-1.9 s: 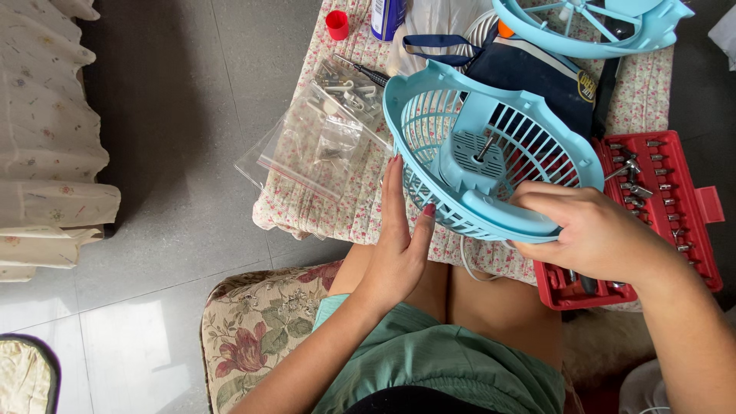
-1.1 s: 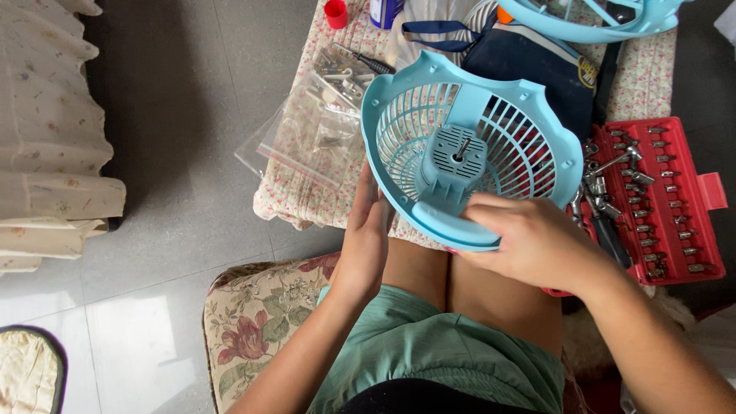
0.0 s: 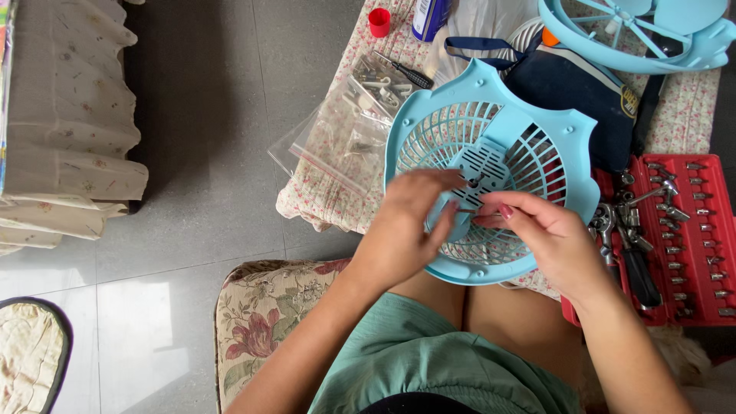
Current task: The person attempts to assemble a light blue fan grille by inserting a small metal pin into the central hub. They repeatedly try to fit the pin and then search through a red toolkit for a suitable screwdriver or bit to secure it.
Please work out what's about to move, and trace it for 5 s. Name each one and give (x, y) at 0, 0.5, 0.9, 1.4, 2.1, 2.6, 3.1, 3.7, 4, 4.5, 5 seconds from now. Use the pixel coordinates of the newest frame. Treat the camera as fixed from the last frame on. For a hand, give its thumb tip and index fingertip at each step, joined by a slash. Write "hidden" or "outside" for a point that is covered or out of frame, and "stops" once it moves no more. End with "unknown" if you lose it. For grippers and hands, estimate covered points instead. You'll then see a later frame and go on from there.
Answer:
small L-shaped metal hex key: (467, 210) (476, 206) (471, 206) (449, 214) (462, 218) (465, 220) (458, 230) (464, 219) (475, 198) (487, 191) (472, 238)
left hand: (447, 209)/(452, 182) (469, 207)/(453, 213) (468, 195)/(449, 194) (401, 172)/(388, 147) (419, 217)/(393, 213) (414, 211)/(395, 213) (413, 208)/(396, 209) (427, 199)/(399, 163) (468, 213)/(449, 212) (452, 203)/(442, 186) (396, 183)/(388, 154)
right hand: (508, 214)/(488, 200) (498, 219)/(487, 201) (481, 223)/(484, 213) (456, 229)/(458, 236) (473, 236)/(482, 243) (471, 237)/(483, 243) (470, 242)/(482, 237) (489, 232)/(489, 218) (491, 199)/(490, 183) (504, 198)/(493, 195) (486, 243)/(485, 238)

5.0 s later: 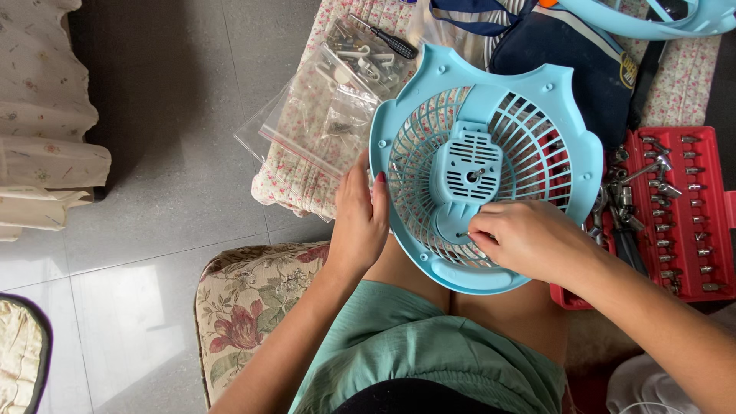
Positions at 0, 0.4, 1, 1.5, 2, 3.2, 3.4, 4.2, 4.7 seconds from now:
small L-shaped metal hex key: (463, 235) (465, 235) (464, 236) (464, 237) (472, 217) (459, 221) (458, 217) (453, 225) (452, 225)
left hand: (381, 179)/(371, 148) (381, 182)/(374, 149) (380, 177)/(376, 150) (383, 178)/(374, 147) (472, 235)/(462, 213) (455, 212)/(447, 210) (453, 219)/(450, 205) (434, 210)/(436, 211) (435, 212)/(437, 213)
right hand: (478, 240)/(478, 234) (475, 239)/(481, 238) (483, 246)/(473, 242) (487, 238)/(484, 234) (490, 213)/(481, 208) (466, 233)/(473, 225) (468, 235)/(476, 227) (464, 236)/(470, 234) (462, 235)/(466, 233)

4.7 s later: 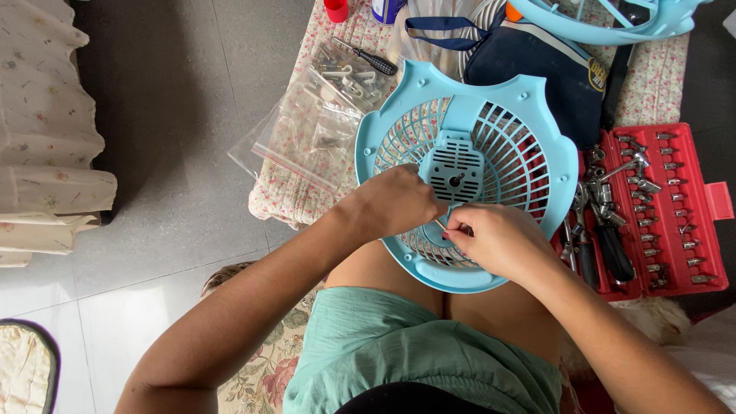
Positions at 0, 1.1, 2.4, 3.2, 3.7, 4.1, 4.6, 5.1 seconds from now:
small L-shaped metal hex key: (440, 224) (421, 232) (465, 216) (588, 248) (595, 252) (562, 222) (566, 234) (572, 225)
black-handled socket screwdriver: (609, 239) (609, 239) (609, 239) (637, 239) (638, 247) (659, 253) (669, 269) (630, 244)
left hand: (423, 213)/(426, 213) (381, 173)/(355, 126) (467, 224)/(457, 218) (586, 239)/(596, 241) (593, 242)/(597, 246) (555, 212)/(569, 220) (565, 223)/(571, 228) (569, 235)/(568, 235)
right hand: (450, 234)/(455, 231) (444, 239)/(449, 234) (599, 243)/(618, 229) (630, 251)/(632, 233) (618, 264)/(624, 240) (648, 278)/(657, 252) (647, 279)/(656, 254) (620, 261)/(626, 239)

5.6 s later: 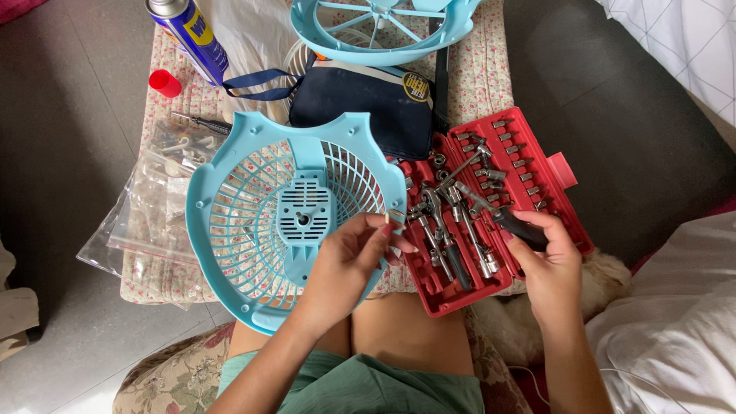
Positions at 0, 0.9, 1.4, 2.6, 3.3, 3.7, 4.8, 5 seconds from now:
small L-shaped metal hex key: (388, 228) (401, 207) (415, 175) (415, 180) (416, 183) (416, 183) (404, 175) (393, 166)
black-handled socket screwdriver: (506, 219) (479, 235) stops
chrome sliding T-bar wrench: (461, 168) (461, 168) (461, 168) (461, 168) (461, 172) (468, 175) (475, 167) (480, 165)
left hand: (387, 230)/(400, 230) (393, 220)/(398, 217) (407, 187)/(407, 186) (407, 192)/(407, 191) (406, 196)/(406, 195) (408, 195)/(407, 195) (402, 189)/(401, 189) (396, 171)/(395, 167)
right hand: (510, 238)/(517, 215) (499, 228)/(504, 210) (526, 139)/(518, 129) (502, 161)/(483, 159) (481, 160)/(482, 148) (482, 160)/(476, 139) (485, 141)/(479, 127) (504, 156)/(510, 135)

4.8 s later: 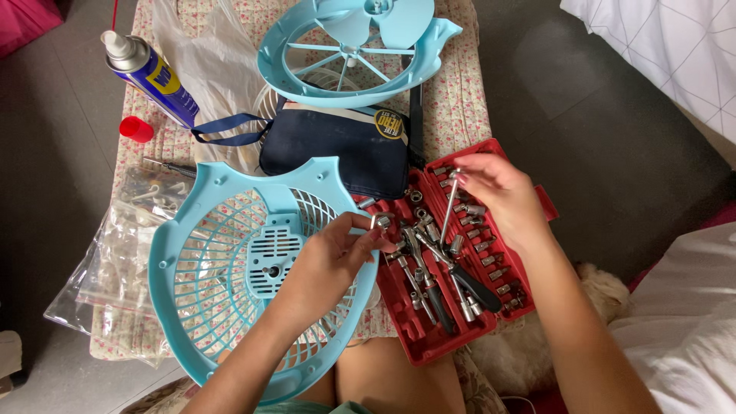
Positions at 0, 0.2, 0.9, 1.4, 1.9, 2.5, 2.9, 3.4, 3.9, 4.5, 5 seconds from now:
small L-shaped metal hex key: (375, 221) (359, 217) (357, 244) (385, 236) (367, 236) (365, 243) stops
chrome sliding T-bar wrench: (450, 208) (445, 218) (446, 277) (405, 285) (433, 272) (437, 267) (417, 263) (448, 267) (443, 268) (459, 262) (462, 253)
left hand: (373, 237)/(374, 234) (362, 224)/(363, 217) (359, 249)/(363, 249) (372, 239)/(382, 235) (362, 244)/(372, 237) (362, 249)/(373, 242) (360, 244)/(379, 242) (348, 240)/(368, 240) (350, 237)/(369, 238) (350, 238)/(369, 240) (349, 240)/(374, 242)
right hand: (462, 177)/(455, 162) (476, 200)/(481, 178) (478, 221)/(469, 201) (453, 242)/(454, 225) (454, 241)/(463, 216) (459, 259)/(459, 216) (444, 260)/(436, 220) (464, 213)/(447, 200) (456, 224)/(440, 194) (476, 212)/(460, 203) (489, 204)/(478, 193)

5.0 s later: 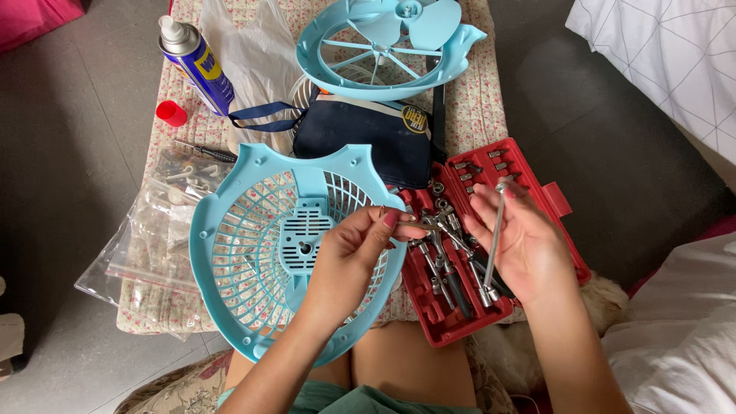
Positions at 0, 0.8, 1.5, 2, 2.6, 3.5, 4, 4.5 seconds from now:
small L-shaped metal hex key: (407, 222) (407, 228) (396, 222) (395, 215) (396, 215) (410, 224) (424, 239) (413, 233)
chrome sliding T-bar wrench: (496, 235) (456, 237) stops
short chrome socket: hidden hidden hidden hidden (476, 184) (437, 189) stops
left hand: (390, 219)/(410, 224) (394, 230)/(409, 226) (378, 217)/(392, 216) (380, 221)/(391, 214) (379, 220)/(390, 216) (393, 228)/(405, 225) (410, 247)/(423, 239) (391, 241)/(404, 231)
right hand: (513, 197)/(503, 187) (452, 219)/(448, 204) (516, 206)/(508, 191) (445, 206)/(444, 195) (495, 185)/(484, 182) (547, 219)/(541, 206) (531, 250)/(522, 235) (548, 254)/(542, 239)

